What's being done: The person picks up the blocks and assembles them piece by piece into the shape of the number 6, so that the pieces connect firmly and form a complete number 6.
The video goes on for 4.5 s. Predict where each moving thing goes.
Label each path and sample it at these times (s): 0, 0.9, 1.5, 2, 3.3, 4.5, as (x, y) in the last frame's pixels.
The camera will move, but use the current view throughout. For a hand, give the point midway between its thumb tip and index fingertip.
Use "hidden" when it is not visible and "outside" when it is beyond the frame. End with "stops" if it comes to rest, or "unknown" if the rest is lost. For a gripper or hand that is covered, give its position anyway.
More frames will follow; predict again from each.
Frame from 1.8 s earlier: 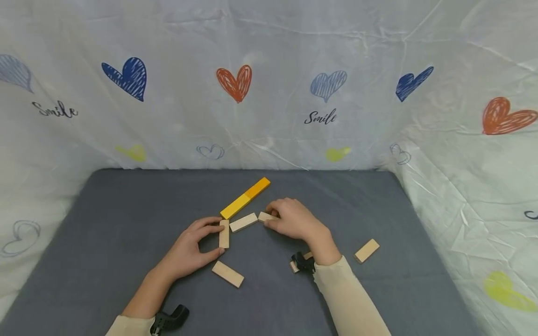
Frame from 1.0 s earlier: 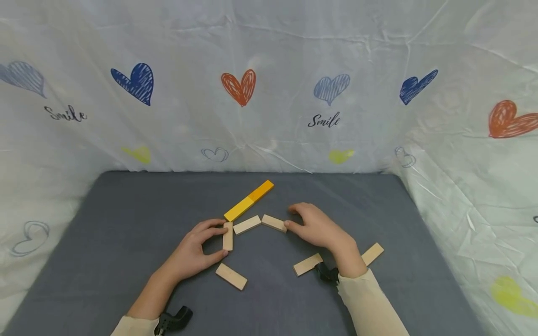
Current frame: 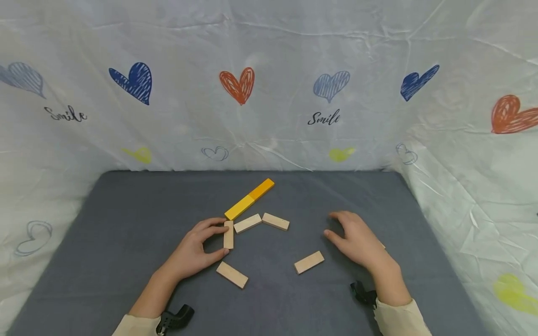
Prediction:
plain wooden block: (372, 252) (372, 252) (372, 252) (373, 253) (366, 245) (327, 234)
right hand: (326, 224) (358, 239) (367, 249) (367, 253) (361, 243) (324, 235)

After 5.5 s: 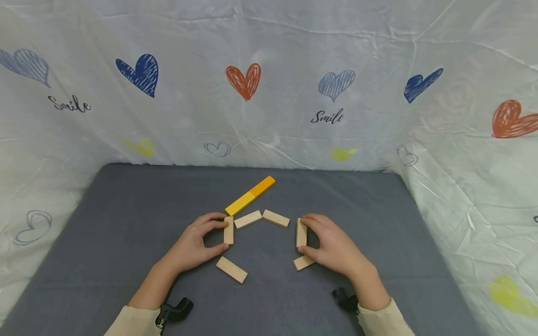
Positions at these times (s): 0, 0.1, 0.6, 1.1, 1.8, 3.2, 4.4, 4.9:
plain wooden block: (302, 234) (299, 235) (293, 236) (291, 238) stops
right hand: (297, 235) (295, 236) (290, 239) (287, 240) (287, 239) (302, 257) (305, 262) (300, 259)

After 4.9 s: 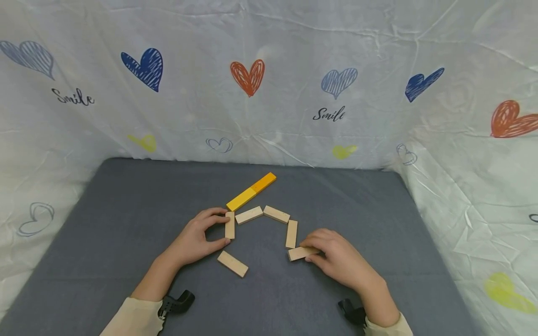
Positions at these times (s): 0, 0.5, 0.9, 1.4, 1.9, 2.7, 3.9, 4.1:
plain wooden block: (303, 252) (289, 251) (280, 252) (275, 254) stops
right hand: (300, 254) (286, 253) (279, 254) (274, 257) (271, 259) (270, 259) (258, 259) (251, 261)

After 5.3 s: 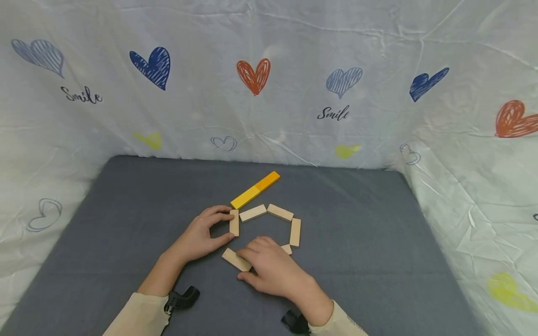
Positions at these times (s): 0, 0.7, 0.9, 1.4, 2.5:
plain wooden block: (237, 260) (238, 257) (240, 254) (245, 251) (247, 247)
right hand: (235, 268) (238, 261) (240, 259) (245, 255) (245, 250)

